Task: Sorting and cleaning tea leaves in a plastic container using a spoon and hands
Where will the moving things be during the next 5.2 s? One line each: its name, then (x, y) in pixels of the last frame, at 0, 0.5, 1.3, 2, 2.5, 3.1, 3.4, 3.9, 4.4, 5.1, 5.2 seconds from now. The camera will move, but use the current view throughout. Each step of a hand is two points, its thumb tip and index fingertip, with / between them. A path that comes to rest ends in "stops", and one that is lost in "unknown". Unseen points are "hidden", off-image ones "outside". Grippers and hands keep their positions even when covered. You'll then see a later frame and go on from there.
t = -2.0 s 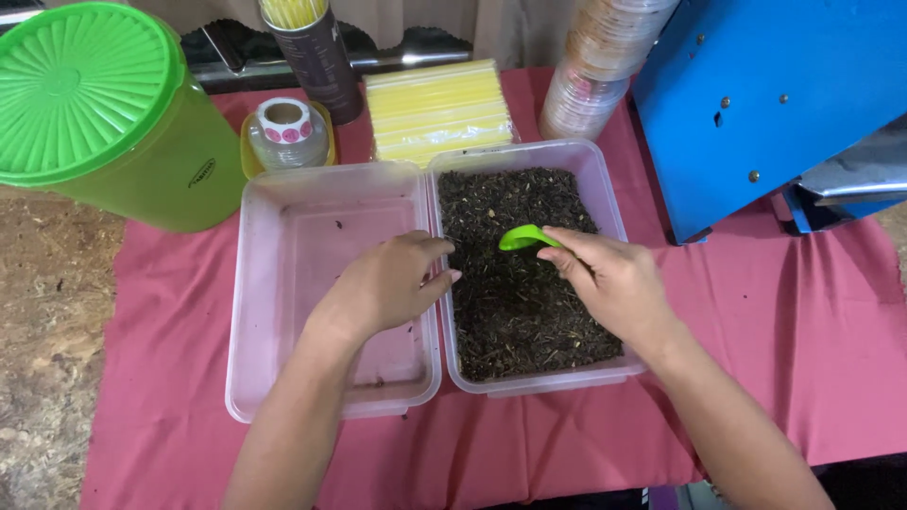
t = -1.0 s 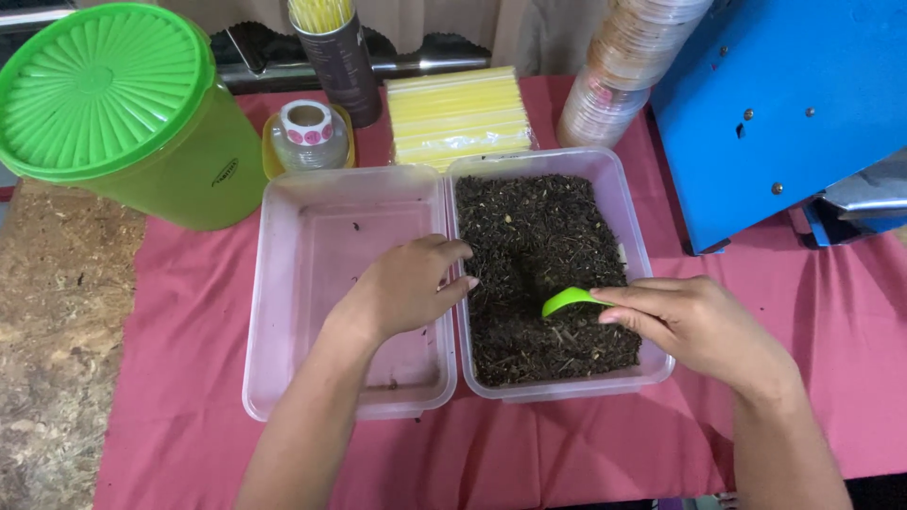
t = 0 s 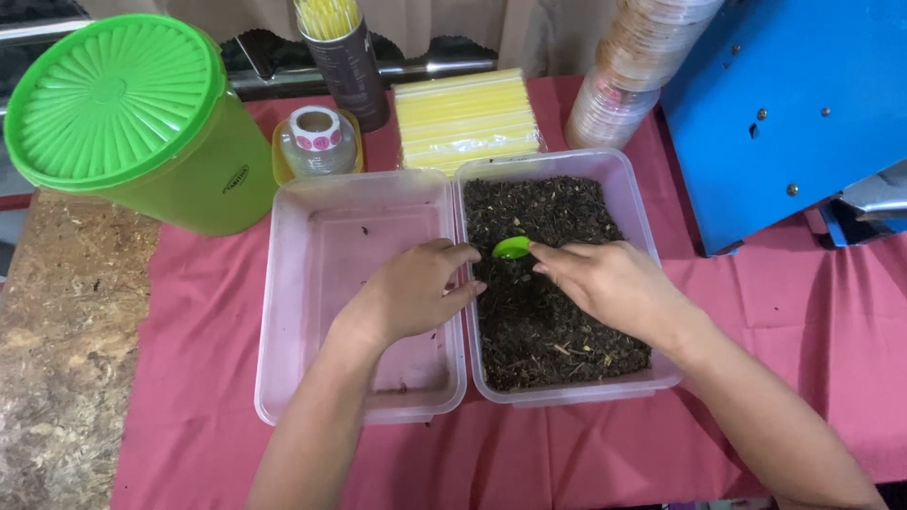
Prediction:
green plastic spoon: (522, 246) (540, 280) (561, 272) (543, 278) (573, 282) (531, 204) (527, 244) (630, 289) (650, 325) (575, 260) (568, 254)
right hand: (547, 268)/(529, 256) (568, 297)/(550, 291) (605, 294)/(569, 271) (579, 293)/(562, 293) (616, 303)/(589, 291) (561, 234)/(541, 228) (560, 262)/(538, 255) (648, 289)/(631, 276) (647, 286)/(659, 305) (582, 248)/(579, 250) (570, 250)/(565, 254)

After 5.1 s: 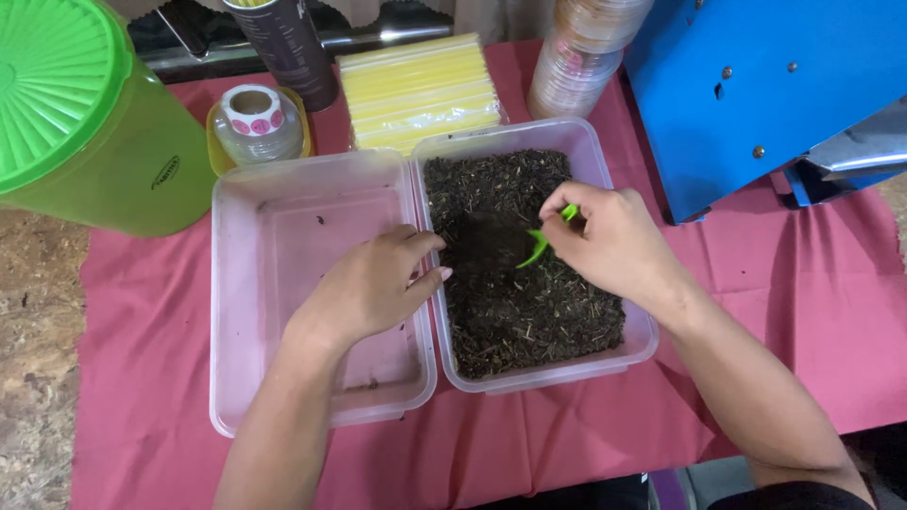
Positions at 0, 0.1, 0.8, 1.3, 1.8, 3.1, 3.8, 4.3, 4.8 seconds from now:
green plastic spoon: (543, 238) (535, 233) (545, 214) (548, 245) (511, 326) (528, 288) (536, 294) (503, 332) (519, 321)
right hand: (549, 225)/(546, 228) (537, 229)/(532, 234) (566, 241)/(547, 222) (580, 264)/(555, 250) (539, 336)/(520, 328) (550, 307)/(540, 296) (566, 314)/(550, 304) (531, 344)/(511, 339) (546, 309)/(532, 312)

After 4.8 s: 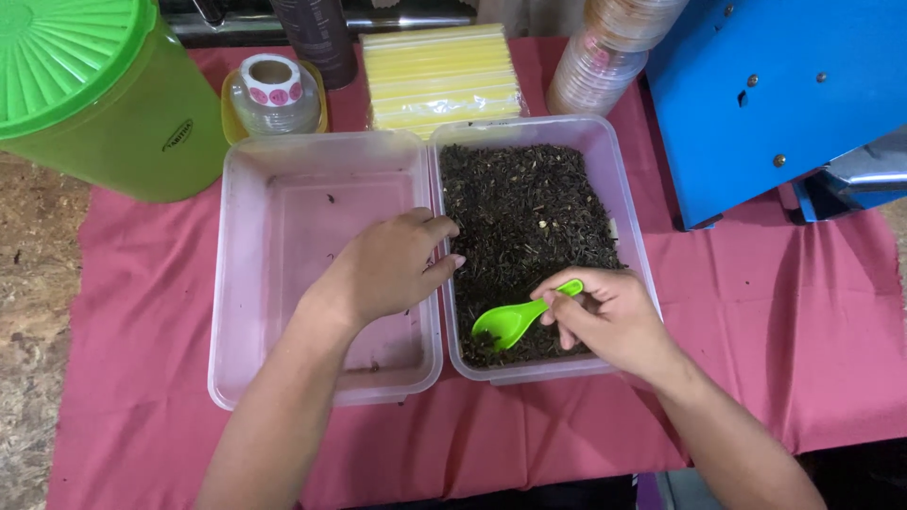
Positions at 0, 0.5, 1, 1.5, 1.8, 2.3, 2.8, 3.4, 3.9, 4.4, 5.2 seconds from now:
green plastic spoon: (527, 312) (518, 319) (519, 316) (529, 310) (536, 302) (559, 270) (563, 268) (560, 269) (554, 271) (551, 270) (545, 275)
right hand: (554, 302)/(540, 304) (541, 317)/(525, 319) (547, 306)/(534, 312) (555, 297)/(540, 297) (565, 287)/(550, 286) (591, 257)/(578, 258) (595, 257)/(583, 258) (592, 256)/(578, 260) (579, 260)/(572, 246) (577, 248)/(581, 237) (518, 283)/(528, 288)

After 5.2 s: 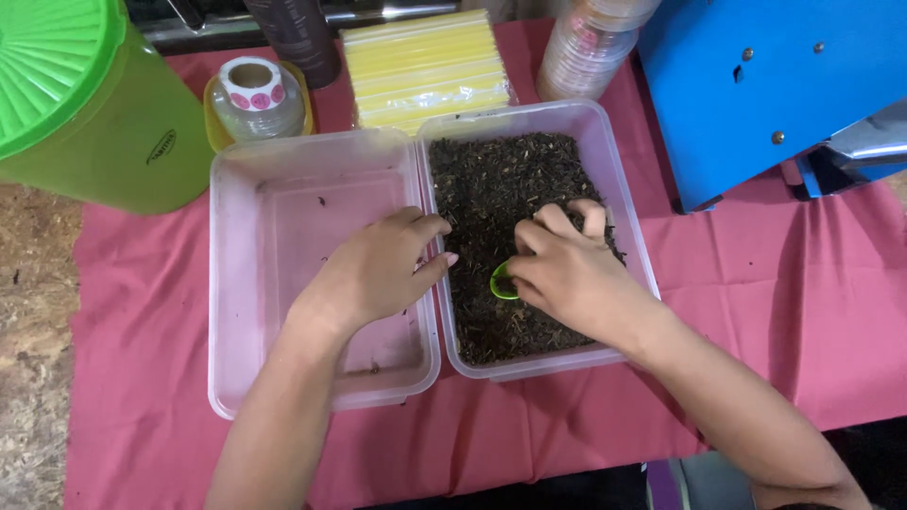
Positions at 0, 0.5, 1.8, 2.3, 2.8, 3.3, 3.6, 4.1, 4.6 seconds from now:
thin dark worm-like strand: hidden hidden (489, 267) (501, 251) (503, 256) (502, 255) (499, 254) (422, 260) (358, 260)
left hand: (448, 257)/(449, 235) (445, 257)/(449, 235) (479, 268)/(479, 266) (478, 252)/(474, 255) (482, 256)/(478, 256) (481, 257)/(477, 262) (477, 259)/(476, 262) (420, 263)/(416, 272) (339, 272)/(333, 276)
right hand: (514, 277)/(525, 281) (509, 277)/(525, 278) (512, 271)/(505, 270) (529, 252)/(519, 248) (524, 255)/(520, 256) (526, 250)/(517, 260) (520, 248)/(515, 260) (449, 238)/(457, 247) (379, 251)/(378, 244)

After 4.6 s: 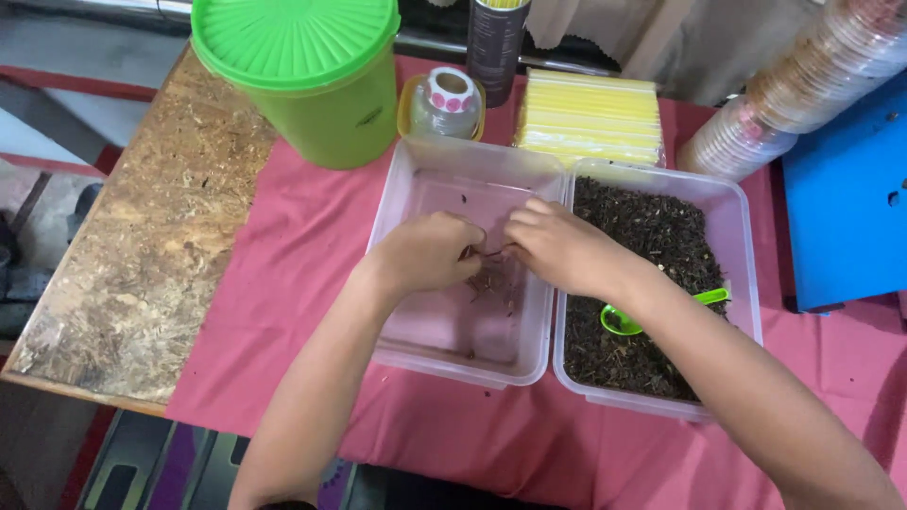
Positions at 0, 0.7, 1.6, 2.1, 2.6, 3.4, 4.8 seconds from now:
green plastic spoon: (641, 313) (641, 313) (663, 313) (664, 313) (676, 306) (630, 314) (693, 309)
left hand: (475, 258)/(466, 260) (463, 253)/(451, 255) (589, 274)/(576, 272) (580, 268)/(573, 264) (586, 265)/(584, 258) stops
right hand: (513, 251)/(511, 246) (548, 235)/(544, 236) (685, 309)/(701, 278) (681, 324)/(678, 314) (701, 326)/(689, 320) (660, 335)/(647, 311) (733, 312)/(729, 299)

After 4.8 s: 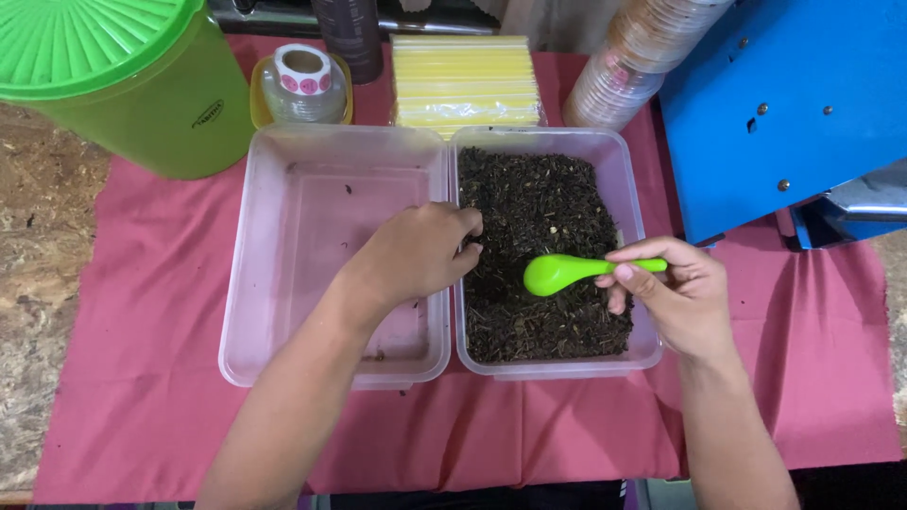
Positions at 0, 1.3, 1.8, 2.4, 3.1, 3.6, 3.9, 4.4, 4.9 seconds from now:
green plastic spoon: (584, 269) (565, 277) (537, 305) (583, 256) (576, 273) (573, 272) (571, 290) (541, 293) (525, 330)
left hand: (473, 248)/(472, 237) (473, 247)/(471, 240) (474, 246)/(476, 235) (478, 250)/(480, 240) (485, 265)/(493, 244) (489, 282)/(483, 267) (487, 274)/(480, 261) (486, 272)/(484, 262) (484, 273)/(475, 265)
right hand: (618, 266)/(613, 254) (592, 284)/(585, 271) (561, 305)/(547, 299) (609, 269)/(607, 256) (587, 264)/(585, 274) (587, 267)/(577, 270) (595, 290)/(575, 287) (561, 320)/(529, 303) (548, 350)/(518, 337)

